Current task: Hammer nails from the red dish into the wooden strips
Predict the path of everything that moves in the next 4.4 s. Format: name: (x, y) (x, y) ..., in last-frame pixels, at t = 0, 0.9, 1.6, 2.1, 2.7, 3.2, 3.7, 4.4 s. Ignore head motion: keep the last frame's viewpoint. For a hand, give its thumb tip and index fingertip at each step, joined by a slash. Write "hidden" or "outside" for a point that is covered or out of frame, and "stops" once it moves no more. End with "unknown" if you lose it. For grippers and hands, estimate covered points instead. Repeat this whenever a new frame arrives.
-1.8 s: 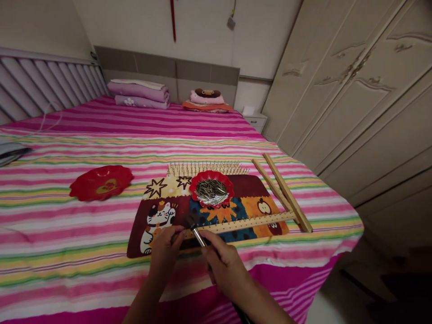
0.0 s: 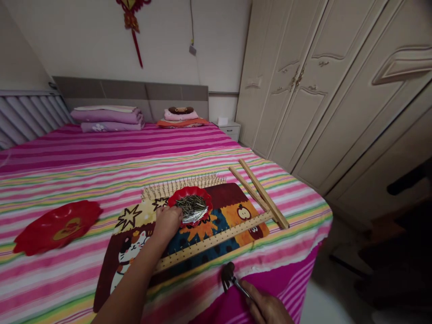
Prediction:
claw hammer: (236, 283) (236, 284) (235, 285) (237, 285) (235, 285) (237, 288) (194, 262) (181, 264)
wooden strip with rows of holes: (216, 239) (216, 239) (216, 239) (216, 239) (213, 241) (223, 238) (227, 237) (227, 236)
metal nail: hidden (167, 218) (149, 260) (151, 259) hidden hidden hidden hidden
left hand: (181, 214)/(181, 220) (168, 220)/(168, 216) (152, 260)/(152, 259) (152, 260)/(152, 259) (156, 262)/(156, 260) (173, 255)/(174, 254) (173, 256)/(175, 259) (172, 257)/(174, 265)
right hand: (250, 300)/(236, 280) (249, 299)/(236, 280) (248, 301)/(236, 283) (250, 303)/(238, 283) (249, 303)/(236, 283) (248, 306)/(236, 290) (202, 279)/(195, 260) (193, 279)/(182, 264)

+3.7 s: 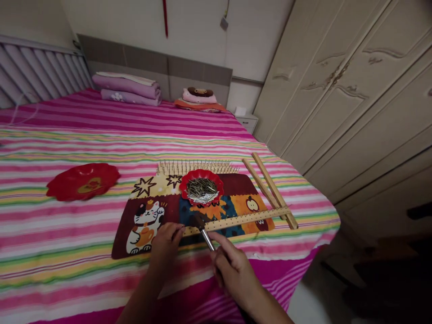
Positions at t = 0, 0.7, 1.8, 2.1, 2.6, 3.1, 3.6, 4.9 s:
claw hammer: (205, 236) (193, 235) (238, 265) (237, 265) (235, 267) (235, 267) (235, 268) (226, 265)
metal nail: hidden hidden hidden hidden (178, 207) (171, 228) (176, 227) hidden
left hand: (183, 227)/(184, 230) (181, 228)/(181, 235) (195, 195)/(195, 200) (192, 194)/(192, 199) (171, 210)/(172, 211) (164, 228)/(166, 231) (170, 225)/(173, 227) (178, 226)/(179, 228)
right hand: (212, 251)/(205, 234) (203, 250)/(193, 235) (247, 282)/(237, 263) (248, 282)/(237, 263) (246, 284)/(236, 263) (246, 286)/(235, 264) (245, 286)/(234, 265) (235, 280)/(225, 263)

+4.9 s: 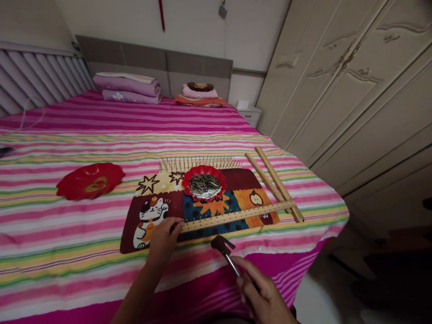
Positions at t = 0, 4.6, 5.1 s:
claw hammer: (229, 259) hidden (263, 257)
wooden strip with rows of holes: (236, 216) (205, 219) (205, 219)
left hand: (182, 223)/(183, 224) (210, 193)/(211, 194) (223, 183)/(216, 185)

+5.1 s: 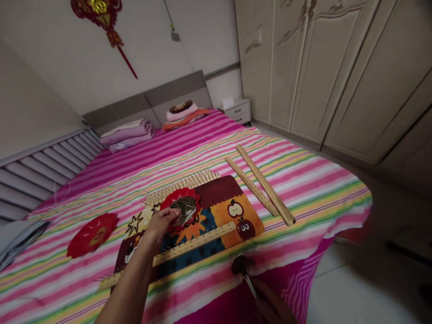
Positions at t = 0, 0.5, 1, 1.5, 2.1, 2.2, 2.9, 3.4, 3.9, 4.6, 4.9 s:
claw hammer: (248, 281) (252, 286) (254, 288) (261, 273) (240, 235) (239, 237) (255, 269) (257, 276) (259, 283) stops
metal nail: (179, 212) (223, 230) (228, 225) stops
left hand: (181, 211)/(180, 213) (224, 230)/(219, 229) (228, 227)/(227, 226) (229, 227)/(229, 227) (229, 229)/(232, 231) (229, 229)/(231, 232) (211, 229)/(213, 229) (188, 217)/(189, 218) (183, 214)/(184, 217) (221, 231)/(218, 230) (221, 229)/(219, 228)
right hand: (257, 294)/(250, 279) (259, 301)/(250, 285) (264, 304)/(253, 286) (269, 291)/(259, 271) (249, 248)/(238, 232) (249, 249)/(238, 234) (263, 287)/(254, 267) unknown

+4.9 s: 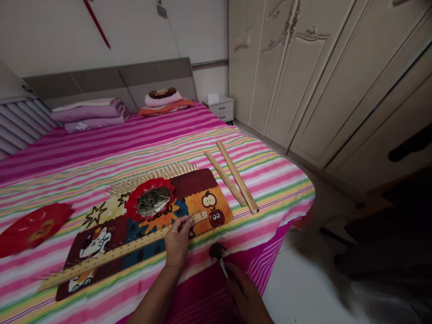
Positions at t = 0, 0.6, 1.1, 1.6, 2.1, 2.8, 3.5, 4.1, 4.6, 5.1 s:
claw hammer: (223, 265) (222, 266) (201, 230) (209, 242) (220, 263) stops
metal nail: hidden hidden hidden hidden hidden hidden (169, 224) (183, 223) (186, 221) (187, 221)
left hand: (192, 218)/(191, 218) (193, 219)/(193, 218) (192, 221)/(195, 220) (193, 223)/(195, 221) (154, 210)/(157, 210) (154, 204)/(154, 206) (168, 227)/(169, 221) (184, 225)/(184, 223) stops
right hand: (228, 276)/(222, 261) (226, 276)/(221, 262) (205, 242)/(200, 227) (213, 255)/(210, 239) (224, 276)/(220, 260) stops

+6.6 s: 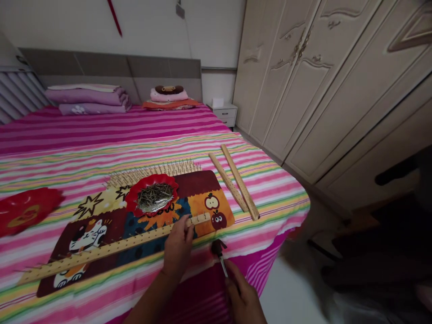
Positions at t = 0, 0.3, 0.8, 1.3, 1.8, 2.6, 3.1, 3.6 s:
claw hammer: (223, 264) (221, 263) (220, 256) (210, 225) (217, 234) (215, 255) (214, 267) (214, 267)
metal nail: hidden hidden hidden hidden hidden hidden (166, 214) (177, 223)
left hand: (191, 225)/(191, 216) (195, 225)/(198, 216) (198, 222)/(199, 217) (191, 224)/(190, 217) (171, 223)/(170, 217) (162, 197)/(164, 201) (166, 218)/(167, 212) (179, 223)/(176, 222)
right hand: (226, 276)/(223, 259) (224, 276)/(221, 257) (224, 271)/(221, 249) (215, 235)/(210, 220) (222, 247)/(217, 232) unknown

